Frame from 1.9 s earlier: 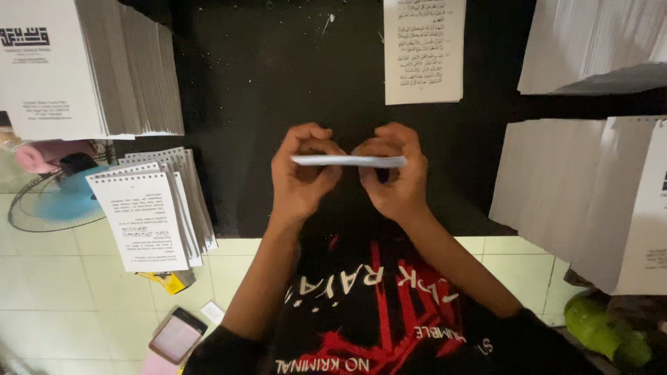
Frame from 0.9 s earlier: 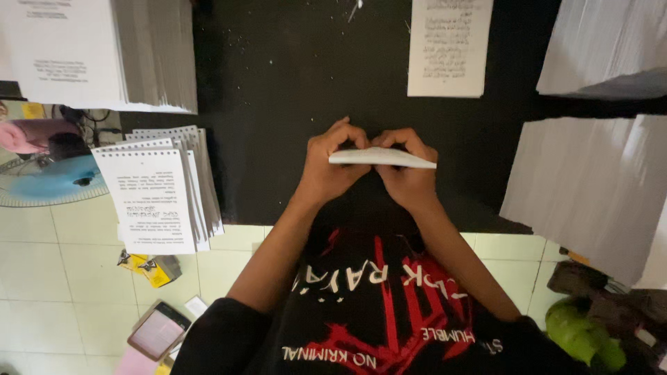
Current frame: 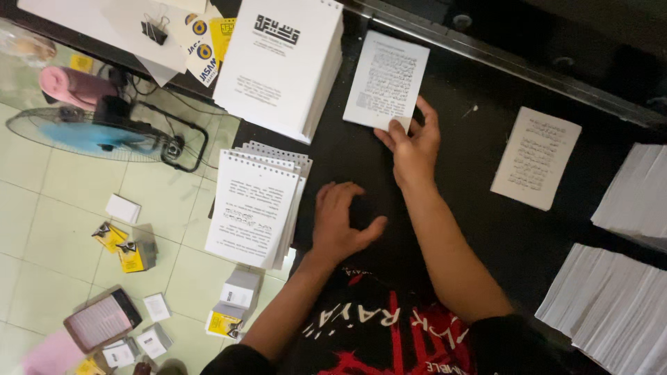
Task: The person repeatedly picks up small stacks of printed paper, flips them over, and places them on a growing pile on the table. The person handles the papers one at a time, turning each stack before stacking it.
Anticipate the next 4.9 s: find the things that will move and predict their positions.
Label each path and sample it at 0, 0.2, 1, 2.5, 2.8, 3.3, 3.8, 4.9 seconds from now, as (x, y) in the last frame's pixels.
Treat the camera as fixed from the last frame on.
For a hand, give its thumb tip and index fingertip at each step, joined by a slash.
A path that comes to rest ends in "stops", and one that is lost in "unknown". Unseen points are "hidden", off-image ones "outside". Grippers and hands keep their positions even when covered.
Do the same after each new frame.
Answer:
small stack of printed pages: (387, 81) (386, 69) (389, 63) (265, 237) (254, 193) (246, 208) stops
small stack of printed pages: (536, 157) (536, 157) (536, 157) (536, 157) (536, 157) (536, 157) (515, 152) (496, 154)
left hand: (386, 226)/(364, 197) (383, 227)/(362, 195) (376, 223)/(361, 192) (319, 288)/(303, 216) (321, 236)/(269, 216) (488, 209)/(462, 174) (529, 180)/(514, 159) (545, 177)/(537, 156)
right hand: (394, 128)/(418, 104) (390, 114)/(416, 95) (391, 99)/(415, 78) (485, 250)/(489, 233) (563, 228)/(595, 222) (560, 205)/(587, 205) (559, 198)/(573, 196) (567, 182)/(550, 180)

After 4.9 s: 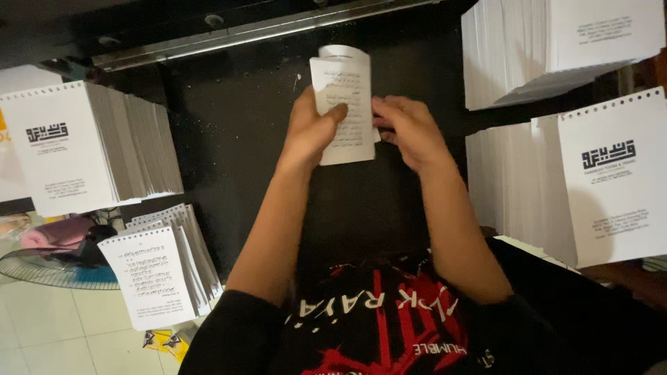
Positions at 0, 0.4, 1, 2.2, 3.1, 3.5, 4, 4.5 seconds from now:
small stack of printed pages: (344, 106) (361, 105) (365, 138) (357, 135) (227, 108) (215, 85) (217, 83) (211, 84)
left hand: (350, 113)/(341, 97) (340, 138)/(302, 82) (356, 155)/(345, 128) (338, 165)/(332, 151) (239, 224)/(207, 210) (262, 238)/(232, 214) (265, 236)/(242, 210) (264, 233)/(241, 207)
right hand: (374, 105)/(383, 106) (369, 129)/(375, 112) (363, 151)/(382, 114) (361, 159)/(364, 146) (235, 147)/(240, 117) (219, 119)/(228, 92) (215, 112)/(222, 84) (209, 115)/(205, 88)

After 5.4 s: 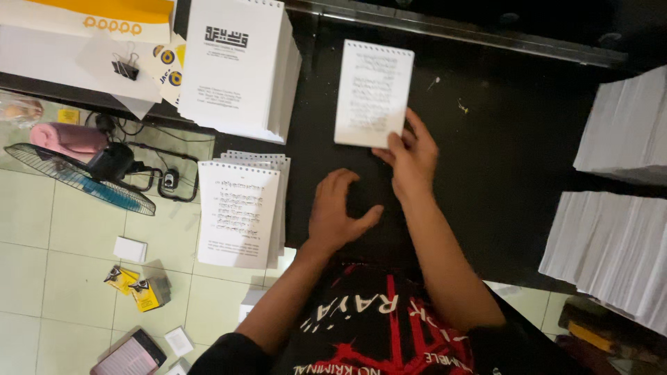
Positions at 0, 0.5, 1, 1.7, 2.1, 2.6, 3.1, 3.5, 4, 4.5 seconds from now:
small stack of printed pages: (373, 94) (386, 176) (208, 215) (236, 226) (235, 232) hidden hidden hidden hidden hidden
thick pile of hole-punched pages: (273, 206) (273, 206) (273, 206) (243, 211) (240, 220) (388, 219) (455, 220) (468, 216) (466, 216) (457, 216)
left hand: (379, 214)/(360, 180) (375, 195)/(374, 178) (206, 261)/(206, 231) (203, 276)/(232, 257) (229, 262)/(235, 263) (386, 269)/(357, 216) (469, 260)/(459, 177) (482, 258)/(483, 180) (487, 259)/(476, 175) (455, 255)/(454, 183)
right hand: (393, 141)/(410, 117) (413, 215)/(424, 184) (455, 223)/(409, 216) (277, 226)/(284, 170) (253, 236)/(281, 190) (452, 261)/(450, 197) (487, 268)/(563, 216) (498, 261)/(565, 216) (481, 259)/(534, 206) (490, 268)/(545, 211)

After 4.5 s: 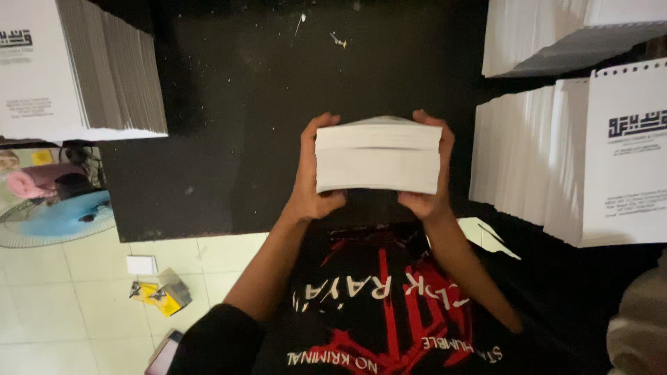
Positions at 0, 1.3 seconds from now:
right hand: (388, 203)/(430, 127) (390, 189)/(434, 118)

